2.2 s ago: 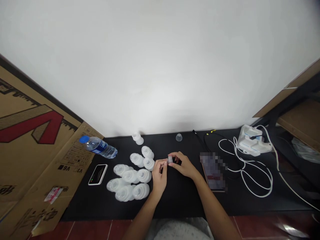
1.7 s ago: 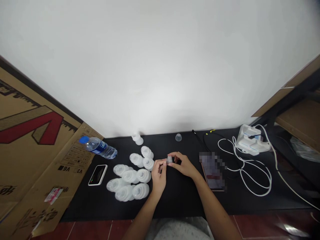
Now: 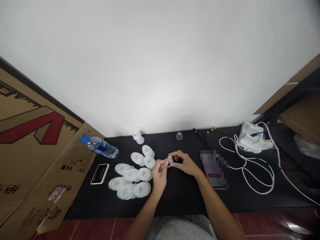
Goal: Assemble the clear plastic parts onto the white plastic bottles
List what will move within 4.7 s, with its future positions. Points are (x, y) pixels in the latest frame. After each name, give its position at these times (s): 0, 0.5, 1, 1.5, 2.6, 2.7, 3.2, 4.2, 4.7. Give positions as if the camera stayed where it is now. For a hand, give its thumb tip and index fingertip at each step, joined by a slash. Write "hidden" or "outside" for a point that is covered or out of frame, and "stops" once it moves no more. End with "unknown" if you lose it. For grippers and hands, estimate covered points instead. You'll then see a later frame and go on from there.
right hand: (170, 165)/(169, 156) (172, 163)/(169, 154) (171, 163)/(170, 155) (172, 163)/(169, 155) (171, 166)/(169, 156) (171, 166)/(169, 156) (171, 166)/(171, 157) (170, 171)/(174, 163) (170, 169)/(174, 161)

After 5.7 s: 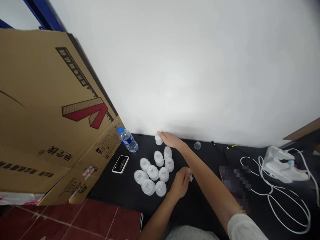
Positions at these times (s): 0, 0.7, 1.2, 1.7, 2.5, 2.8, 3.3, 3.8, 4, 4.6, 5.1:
clear plastic nipple with screw collar: (190, 177) (188, 169) (184, 165) (190, 166) (200, 162) (202, 161) (198, 164) (199, 166) (199, 166) (194, 160) (193, 159)
white plastic bottle: (158, 139) (187, 148) (189, 169) (184, 172) (183, 169) (184, 170) (186, 172) (187, 175) (188, 177) (184, 171) (184, 170)
left hand: (190, 170)/(194, 175) (192, 172)/(186, 167) (184, 168)/(182, 160) (189, 172)/(188, 164) (190, 170)/(186, 160) (191, 172)/(186, 162) (192, 174)/(189, 164) (191, 173)/(191, 168) (190, 173)/(192, 169) (186, 169)/(186, 164) (185, 168)/(185, 164)
right hand: (157, 132)/(158, 139) (199, 147)/(193, 151) (195, 158)/(196, 164) (186, 172)/(189, 166) (200, 154)/(192, 158) (203, 153)/(192, 154) (199, 155)/(189, 156) (196, 158)/(187, 160) (196, 159)/(187, 161) (195, 157)/(189, 158) (196, 158)/(192, 153)

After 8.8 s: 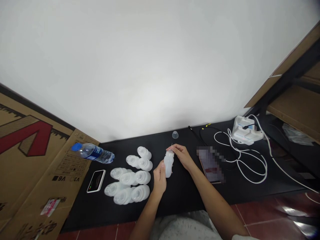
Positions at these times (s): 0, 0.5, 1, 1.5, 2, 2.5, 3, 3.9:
clear plastic nipple with screw collar: (170, 153) (170, 152) (168, 153) (167, 153) (160, 151) (162, 151) (162, 151) (165, 153)
clear plastic dome cap: (175, 135) (175, 135) (175, 135) (175, 135) (175, 134) (172, 133) (171, 139) (166, 148)
right hand: (171, 146)/(168, 150) (171, 147)/(168, 148) (170, 154)/(169, 146) (169, 150)/(167, 143) (174, 142)/(171, 136) (172, 143)/(169, 133) (172, 142)/(169, 136) (167, 146)/(164, 148)

